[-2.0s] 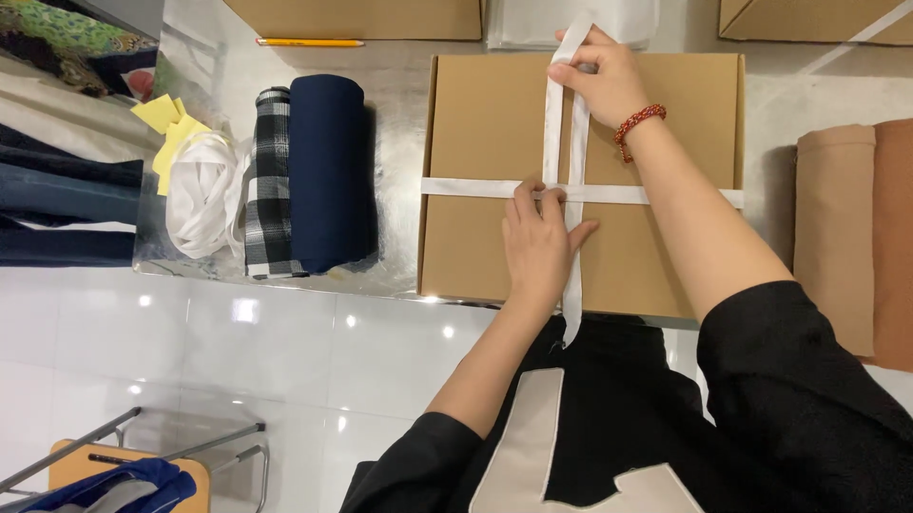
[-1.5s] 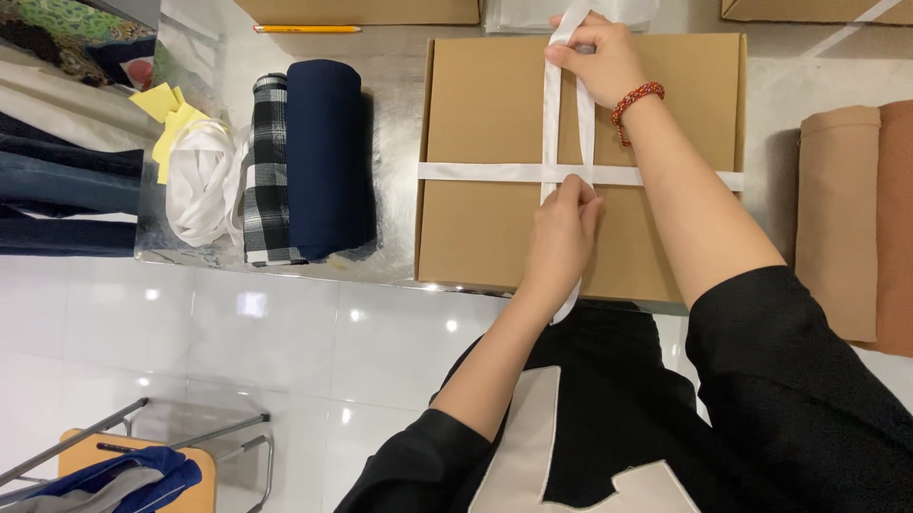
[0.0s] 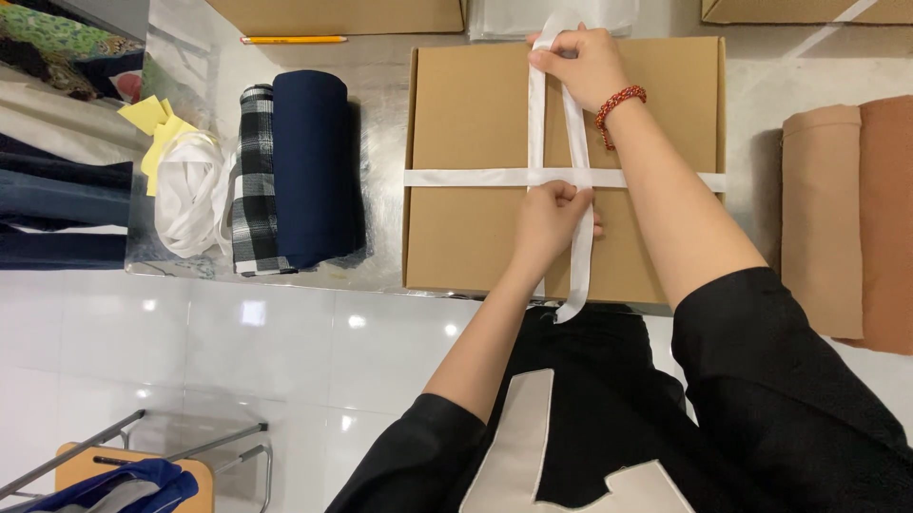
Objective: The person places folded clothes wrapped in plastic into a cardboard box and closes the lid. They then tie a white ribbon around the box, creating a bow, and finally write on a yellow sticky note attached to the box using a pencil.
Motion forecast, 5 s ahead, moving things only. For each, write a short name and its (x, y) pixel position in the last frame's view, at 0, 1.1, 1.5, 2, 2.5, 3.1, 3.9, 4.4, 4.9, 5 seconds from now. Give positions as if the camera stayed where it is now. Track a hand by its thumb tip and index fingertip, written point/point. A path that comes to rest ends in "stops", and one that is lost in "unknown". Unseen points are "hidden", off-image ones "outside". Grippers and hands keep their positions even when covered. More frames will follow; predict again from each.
flat cardboard box: (564, 171) (548, 195) (566, 223) (588, 239) (581, 232) (584, 258) (573, 304) (567, 321) stops
white ribbon: (542, 178) (551, 191) (566, 230) (598, 264) (595, 260) (582, 271) (563, 290) (566, 285) (563, 294) (562, 295)
left hand: (589, 193)/(583, 208) (539, 199)/(527, 216) (545, 233)/(537, 231) (568, 268)/(595, 263) (565, 265)/(595, 257) (560, 275)/(570, 256) (565, 280)/(555, 288) (577, 261)/(565, 279) (570, 276)/(569, 289) (568, 278)/(570, 288)
right hand: (532, 54)/(538, 71) (649, 73)/(642, 99) (675, 182)/(664, 195) (681, 283)/(674, 277) (654, 294)/(666, 283) (639, 331)/(634, 334) (632, 293)/(624, 311) (588, 263)/(580, 285) (578, 284)/(568, 289) (577, 286)/(568, 287)

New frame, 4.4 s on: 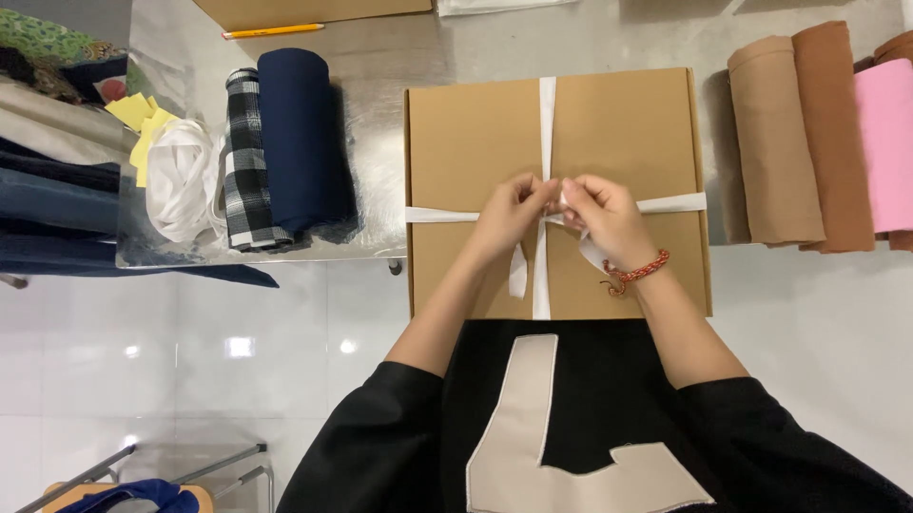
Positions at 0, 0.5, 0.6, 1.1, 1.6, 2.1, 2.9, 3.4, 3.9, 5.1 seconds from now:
white ribbon: (548, 209) (546, 221) (545, 222) (543, 221) (541, 222) (538, 222) (539, 221) (540, 219) (549, 235) (554, 227)
left hand: (555, 183)/(546, 206) (551, 202)/(551, 218) (549, 204)/(552, 217) (547, 213)/(553, 206) (546, 221)/(556, 205) (545, 225)/(560, 207) (550, 220)/(560, 211) (548, 217)/(546, 194) (559, 236)/(568, 232) (547, 227)/(563, 221)
right hand: (565, 184)/(561, 206) (558, 208)/(550, 215) (558, 210)/(549, 214) (552, 216)/(544, 207) (545, 219)/(535, 207) (543, 223)/(532, 210) (547, 227)/(536, 207) (548, 224)/(563, 193) (565, 226)/(569, 198) (568, 221)/(563, 216)

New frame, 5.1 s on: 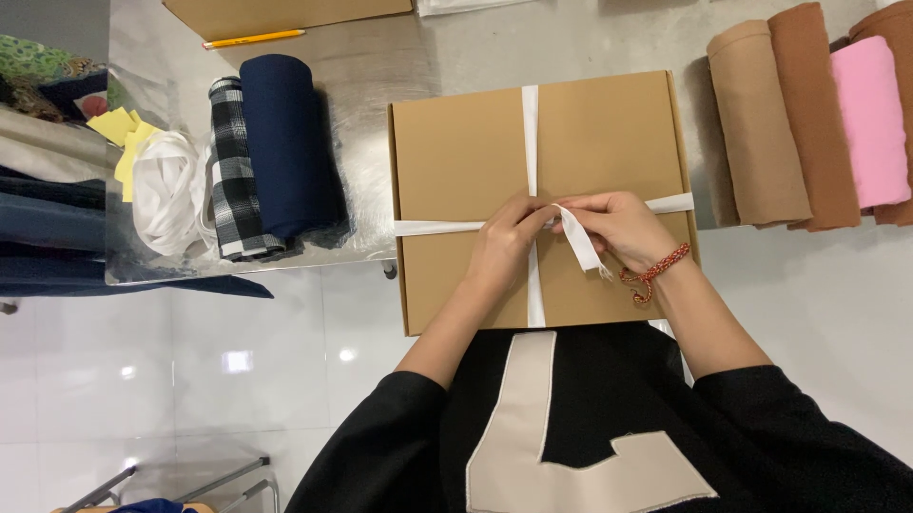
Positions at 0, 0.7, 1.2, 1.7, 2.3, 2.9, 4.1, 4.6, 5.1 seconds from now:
white ribbon: (548, 219) (521, 222) (524, 224) (526, 223) (532, 216) (528, 218) (530, 213) (536, 211) (540, 214)
left hand: (541, 220)/(556, 213) (485, 236)/(486, 231) (572, 261)/(582, 256) (550, 231)/(544, 228) (522, 209)/(503, 219) (521, 237)/(525, 214) (507, 251)/(512, 235) (533, 216)/(536, 206) (537, 225)/(537, 215)
right hand: (560, 213)/(556, 208) (586, 206)/(588, 201) (530, 179)/(528, 176) (563, 176)/(559, 166) (590, 194)/(591, 185) (562, 195)/(564, 181) (542, 214)/(542, 209) (561, 218)/(565, 205) (565, 224)/(557, 213)

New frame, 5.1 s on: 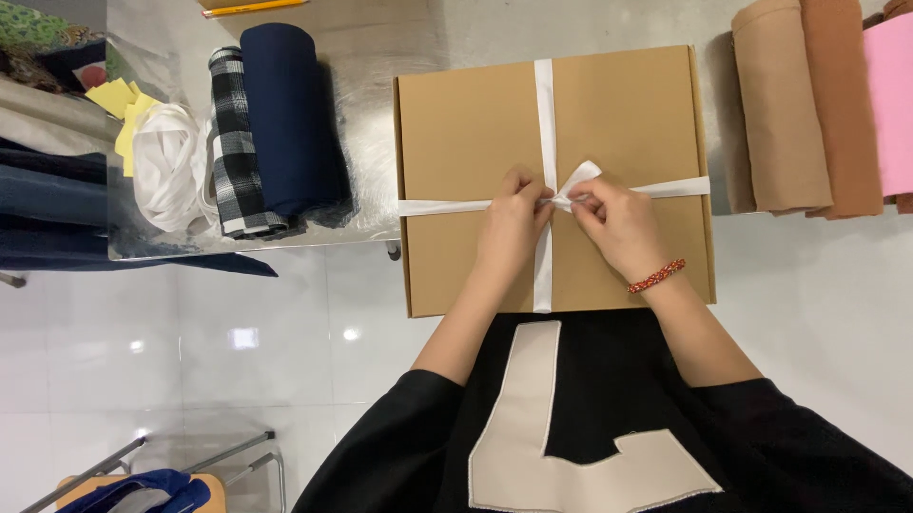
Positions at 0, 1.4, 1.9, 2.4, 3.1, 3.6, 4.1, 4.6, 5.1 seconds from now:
flat cardboard box: (553, 184) (553, 184) (553, 184) (553, 184) (553, 184) (537, 162) (516, 108) stops
white ribbon: (553, 200) (549, 205) (549, 198) (548, 182) (532, 165) (532, 165) (490, 112) (510, 105) (512, 116)
left hand: (547, 210)/(547, 200) (523, 195)/(524, 167) (520, 189)/(520, 190) (507, 190)/(508, 193) (436, 173)/(433, 171) (394, 169)/(385, 158) (486, 124)/(484, 109) (515, 118)/(513, 114) (509, 113)/(503, 111)
right hand: (576, 210)/(569, 198) (593, 188)/(605, 174) (591, 176)/(590, 180) (604, 176)/(602, 183) (670, 159)/(684, 148) (671, 140)/(687, 131) (567, 103)/(568, 67) (536, 91)/(519, 69) (541, 120)/(539, 116)

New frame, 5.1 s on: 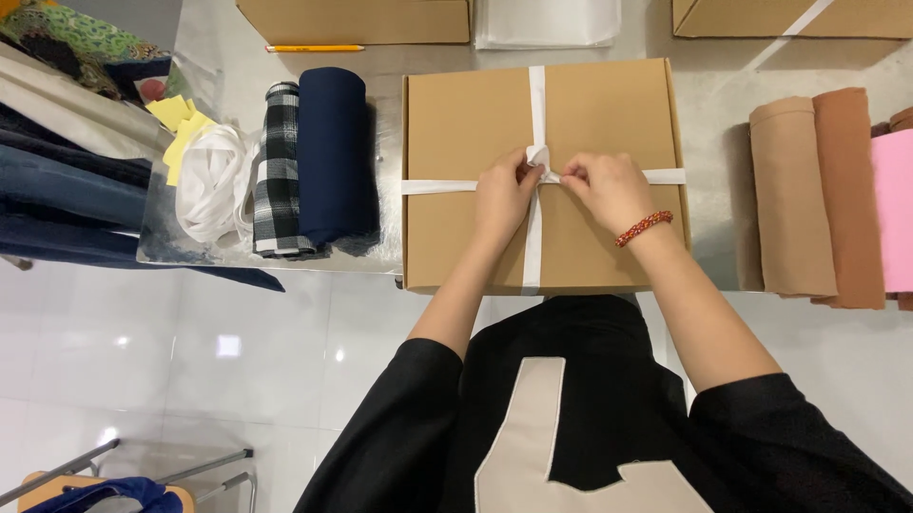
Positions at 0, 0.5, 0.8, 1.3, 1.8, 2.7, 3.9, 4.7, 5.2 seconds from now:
white ribbon: (542, 175) (543, 178) (539, 182) (520, 147) stops
yellow pencil: (315, 48) (315, 48) (315, 48) (315, 48) (315, 48) (315, 48) (221, 38) (603, 124) (604, 153)
yellow sticky note: (183, 141) (183, 141) (183, 141) (183, 141) (183, 141) (183, 141) (147, 115) (566, 158) (590, 202)
left hand: (539, 171)/(534, 169) (543, 160)/(531, 148) (502, 167)/(502, 166) (501, 223)/(503, 218) (470, 190)/(474, 184) (227, 170)/(225, 165) (137, 131)/(137, 129) (595, 167)/(599, 129) (603, 195)/(608, 160)
right hand: (567, 181)/(566, 177) (551, 217)/(553, 211) (584, 206)/(579, 194) (579, 230)/(597, 193) (561, 265)/(583, 200) (319, 64)/(314, 49) (242, 51)/(239, 48) (596, 142)/(585, 136) (610, 173)/(608, 166)

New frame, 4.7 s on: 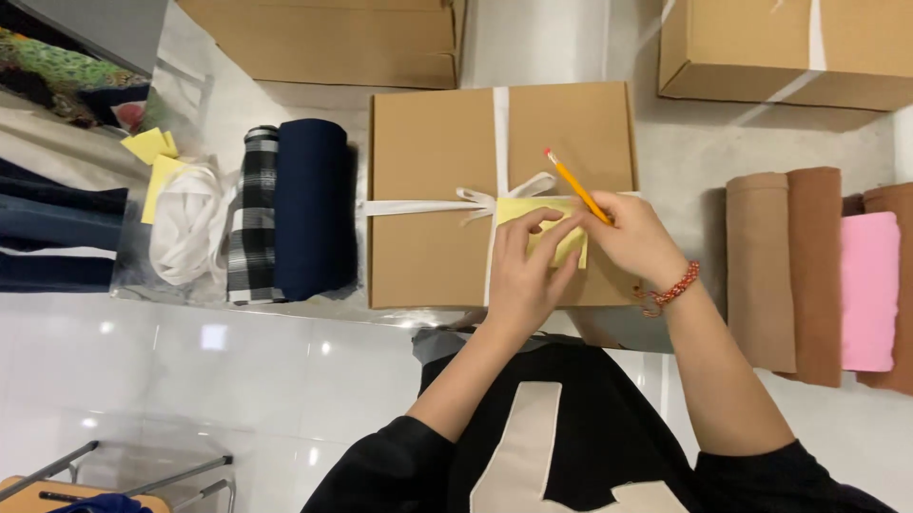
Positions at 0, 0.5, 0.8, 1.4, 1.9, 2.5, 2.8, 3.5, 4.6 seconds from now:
yellow pencil: (582, 192) (586, 204) (604, 194) (600, 191) (690, 232) (603, 214) (593, 194) (590, 196) (600, 196)
yellow sticky note: (542, 232) (569, 255) (567, 257) (567, 255) (573, 254) (558, 263) stops
left hand: (571, 242)/(575, 211) (582, 251)/(588, 219) (580, 252)/(585, 221) (579, 251)/(585, 226) (571, 252)/(578, 231) (528, 266)/(538, 255) stops
right hand: (574, 210)/(564, 202) (590, 225)/(589, 217) (590, 222)/(605, 212) (588, 211)/(602, 208) (693, 198)/(626, 195) (541, 199)/(540, 209) (540, 197)/(548, 224) (540, 199)/(547, 226) (553, 194)/(555, 224)

